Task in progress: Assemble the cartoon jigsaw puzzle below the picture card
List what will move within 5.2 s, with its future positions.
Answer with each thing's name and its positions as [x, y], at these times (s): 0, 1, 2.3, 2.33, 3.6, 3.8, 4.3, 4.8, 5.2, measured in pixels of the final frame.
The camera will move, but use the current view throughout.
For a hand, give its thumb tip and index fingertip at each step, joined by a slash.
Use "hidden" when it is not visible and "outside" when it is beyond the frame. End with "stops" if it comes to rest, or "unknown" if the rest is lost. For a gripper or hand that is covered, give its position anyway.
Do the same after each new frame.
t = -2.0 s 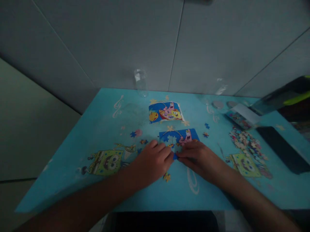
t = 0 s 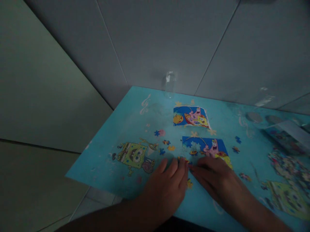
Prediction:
left hand: [185, 181]/[188, 164] [181, 158]/[189, 166] [157, 120]/[157, 121] [157, 120]/[158, 121] [160, 126]/[159, 128] [161, 127]/[159, 129] [163, 130]/[160, 132] [165, 132]/[163, 134] [174, 147]/[172, 144]
right hand: [196, 173]/[189, 171] [229, 152]/[225, 148] [252, 142]/[252, 140] [251, 143]/[252, 140] [244, 144]/[242, 141] [241, 145]/[239, 142] [235, 147]/[234, 143] [233, 148]/[230, 144] [231, 149]/[226, 144]

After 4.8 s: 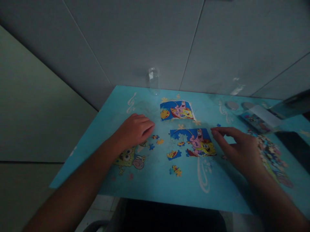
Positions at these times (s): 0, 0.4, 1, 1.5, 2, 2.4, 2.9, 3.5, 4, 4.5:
joined blue and yellow puzzle edge pieces: [174, 155] [174, 155] [174, 154] [177, 154] stops
left hand: [154, 128]/[152, 130] [162, 141]/[161, 139] [174, 165]/[171, 153] [176, 160]/[174, 154] [176, 160]/[177, 152] [176, 159]/[177, 153] [177, 159]/[177, 153] [177, 159]/[178, 153] [179, 158]/[180, 152] [167, 142]/[167, 138]
right hand: [215, 135]/[213, 131] [212, 135]/[209, 132] [207, 138]/[204, 134] [205, 140]/[202, 138] [204, 141]/[200, 139] [204, 141]/[200, 140] [188, 155]/[184, 149] [186, 158]/[182, 151] stops

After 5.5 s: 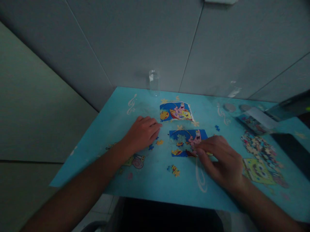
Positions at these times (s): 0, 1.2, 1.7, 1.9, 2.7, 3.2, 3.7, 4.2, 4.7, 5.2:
blue and yellow puzzle piece: [180, 144] [180, 144] [180, 144] [180, 144] [180, 144] [183, 172] stops
yellow puzzle piece: [177, 173] [177, 173] [177, 173] [177, 173] [177, 173] [177, 173] [174, 171] [175, 171] [180, 148] [177, 149]
left hand: [159, 130]/[161, 127] [157, 110]/[157, 110] [156, 109]/[156, 110] [153, 119]/[154, 119] [154, 133]/[154, 131] [155, 136]/[156, 135] [156, 137]/[157, 137] [156, 138]/[157, 137] [164, 152]/[167, 151] [166, 159]/[171, 156]
right hand: [199, 155]/[196, 152] [45, 231]/[69, 211] outside [175, 167]/[177, 172] [184, 146]/[184, 146] [187, 171]/[184, 173] [180, 177]/[177, 177] [177, 174]/[174, 173] [183, 146]/[180, 147] [180, 146]/[177, 146]

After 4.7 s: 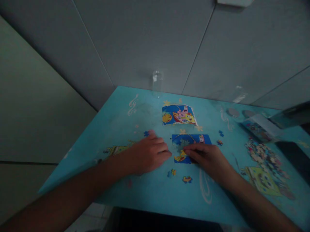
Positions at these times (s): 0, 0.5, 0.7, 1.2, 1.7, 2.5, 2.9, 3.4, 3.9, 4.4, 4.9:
yellow puzzle piece: [183, 153] [179, 154] [179, 155] [177, 155] [176, 156] [177, 156] [182, 147] [183, 146] [180, 149] [187, 149] [184, 155]
left hand: [167, 158]/[169, 157] [168, 165]/[173, 162] [169, 165]/[173, 162] [170, 164]/[173, 162] [171, 165]/[173, 162] [170, 165]/[175, 162] [170, 165]/[173, 163] [176, 161]/[179, 151] [175, 154]/[175, 153] [173, 167]/[179, 164] [173, 171]/[178, 166]
right hand: [187, 152]/[183, 152] [183, 151]/[179, 151] [183, 152]/[178, 152] [181, 153]/[176, 154] [180, 153]/[176, 154] [179, 155]/[176, 154] [186, 148]/[180, 142] [185, 148]/[184, 148] [184, 148]/[185, 155] [191, 149]/[192, 155] [190, 154]/[190, 162]

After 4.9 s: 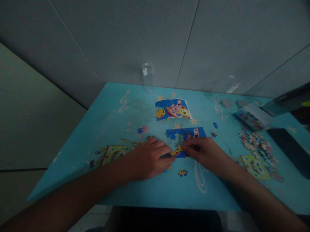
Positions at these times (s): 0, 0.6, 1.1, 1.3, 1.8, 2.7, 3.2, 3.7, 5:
blue and yellow puzzle piece: [183, 173] [183, 173] [183, 173] [183, 173] [183, 173] [183, 173] [182, 174] [182, 146] [177, 150]
yellow puzzle piece: [179, 149] [178, 149] [178, 149] [178, 148] [182, 142] [197, 178] stops
left hand: [168, 166]/[174, 160] [169, 166]/[175, 159] [168, 166]/[175, 159] [168, 167]/[175, 159] [168, 167]/[176, 159] [152, 137]/[157, 134] [153, 138]/[158, 136] [163, 156]/[170, 152] [166, 163]/[175, 158]
right hand: [184, 147]/[185, 155] [184, 147]/[184, 152] [184, 147]/[184, 151] [184, 147]/[184, 151] [187, 145]/[186, 150] [193, 172]/[192, 172] [186, 176]/[185, 177] [187, 144]/[181, 146] [182, 149]/[178, 149]

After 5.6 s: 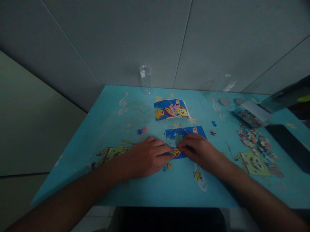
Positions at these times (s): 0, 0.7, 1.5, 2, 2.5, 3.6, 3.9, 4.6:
blue and yellow puzzle piece: [176, 151] [176, 151] [176, 151] [175, 150] [180, 153] [177, 173] stops
left hand: [166, 164]/[175, 158] [166, 164]/[176, 154] [167, 164]/[176, 157] [166, 163]/[177, 156] [168, 163]/[177, 156] [151, 141]/[161, 136] [139, 125]/[145, 120] [140, 133]/[141, 131]
right hand: [181, 148]/[178, 149] [181, 148]/[180, 150] [181, 149]/[181, 151] [179, 151]/[176, 148] [184, 155]/[183, 157] [179, 162]/[179, 166] stops

